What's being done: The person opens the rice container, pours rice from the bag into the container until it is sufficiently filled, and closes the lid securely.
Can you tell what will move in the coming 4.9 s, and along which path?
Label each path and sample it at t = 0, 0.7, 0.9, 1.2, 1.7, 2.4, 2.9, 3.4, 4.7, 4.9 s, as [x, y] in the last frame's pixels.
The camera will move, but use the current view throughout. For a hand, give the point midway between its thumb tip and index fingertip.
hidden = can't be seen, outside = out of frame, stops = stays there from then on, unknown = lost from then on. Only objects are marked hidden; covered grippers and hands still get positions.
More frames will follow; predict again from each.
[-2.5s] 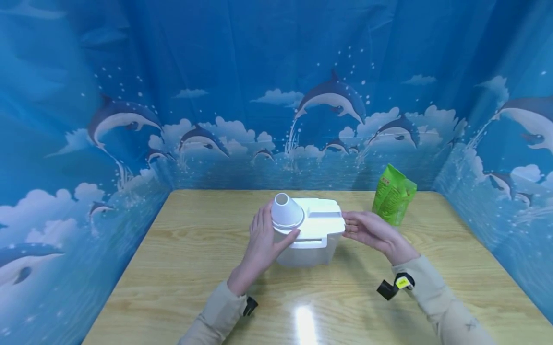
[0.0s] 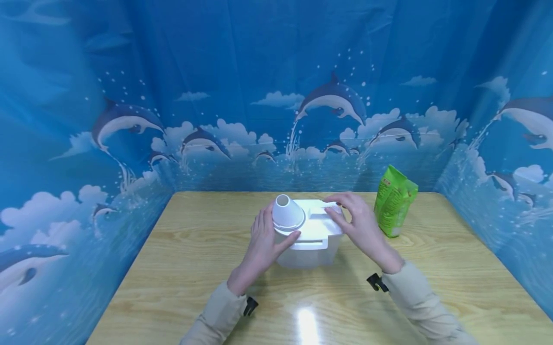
white container lid with cone-shaped cup: [308, 219] [307, 220] [308, 219] [308, 219] [309, 212] [325, 206] [344, 205] [362, 209] [367, 221] [366, 226]
left hand: [287, 217] [287, 217] [287, 217] [288, 217] [280, 208] [286, 214] stops
right hand: [324, 206] [313, 213] [313, 213] [313, 214] [317, 207] [340, 201] [360, 201] [381, 205] [384, 219] [381, 223]

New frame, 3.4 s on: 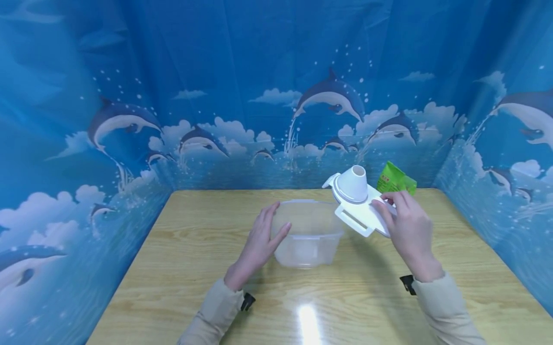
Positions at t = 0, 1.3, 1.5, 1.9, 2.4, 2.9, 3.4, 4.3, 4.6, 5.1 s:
white container lid with cone-shaped cup: [360, 206] [366, 218] [365, 223] [360, 233] [358, 237] [358, 238] [359, 241] [363, 245] stops
right hand: [379, 202] [382, 216] [380, 220] [374, 229] [370, 231] [370, 232] [370, 236] [366, 243] [367, 238] [382, 226]

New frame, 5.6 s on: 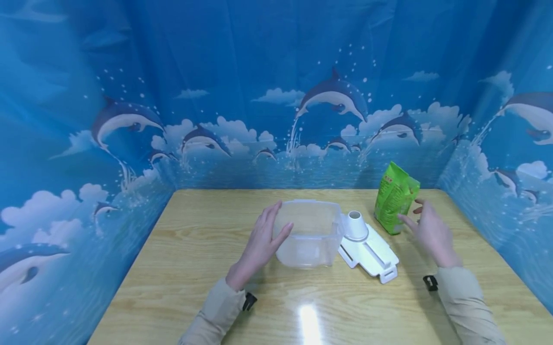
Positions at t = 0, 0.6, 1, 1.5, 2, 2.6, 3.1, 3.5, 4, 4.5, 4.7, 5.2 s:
green rice bag: [396, 197] [397, 197] [399, 201] [398, 202] [397, 201] [397, 201] [398, 198] [394, 192] [390, 183] [384, 183] [375, 187] [353, 188]
right hand: [407, 208] [397, 209] [398, 217] [393, 210] [385, 220] [384, 218] [386, 214] [383, 207] [374, 202] [368, 201] [366, 201] [363, 198]

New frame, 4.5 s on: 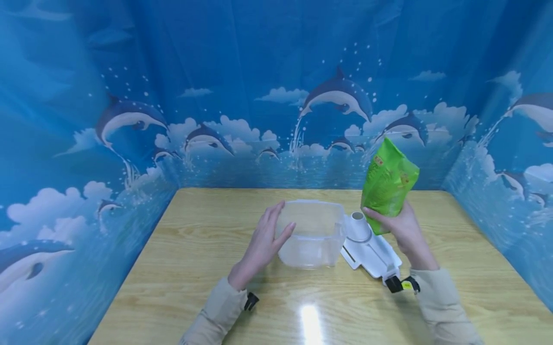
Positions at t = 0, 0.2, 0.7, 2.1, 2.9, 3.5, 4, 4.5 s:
green rice bag: [388, 185] [378, 188] [357, 189] [338, 200] [338, 203] [337, 206] stops
right hand: [371, 202] [370, 202] [366, 200] [358, 200] [356, 202] [355, 205] [353, 205] [348, 207]

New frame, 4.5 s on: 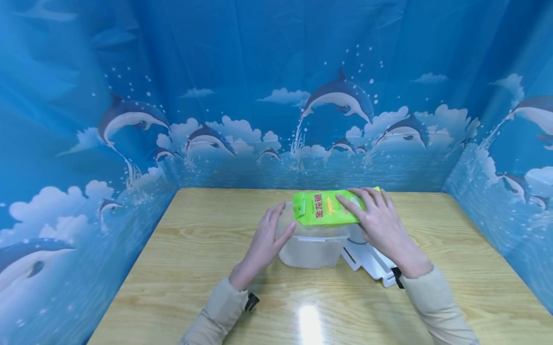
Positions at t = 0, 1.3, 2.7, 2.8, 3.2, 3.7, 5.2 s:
right hand: [349, 207] [342, 209] [335, 218] [334, 218] [335, 216] [336, 215] [326, 223]

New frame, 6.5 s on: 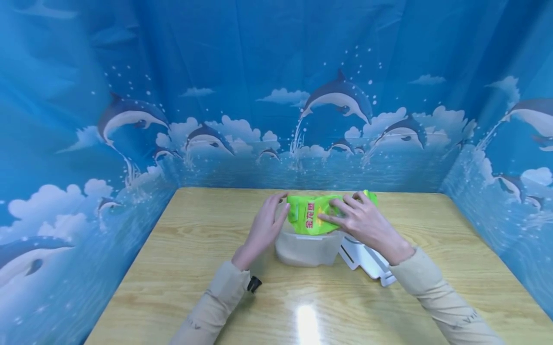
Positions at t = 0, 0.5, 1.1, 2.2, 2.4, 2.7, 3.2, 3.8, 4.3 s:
left hand: [289, 198] [293, 205] [292, 205] [292, 206] [291, 205] [291, 204] [289, 197] [298, 217] [298, 218]
right hand: [327, 221] [331, 223] [332, 221] [359, 209] [359, 206] [366, 196] [365, 188] [366, 187] [366, 184]

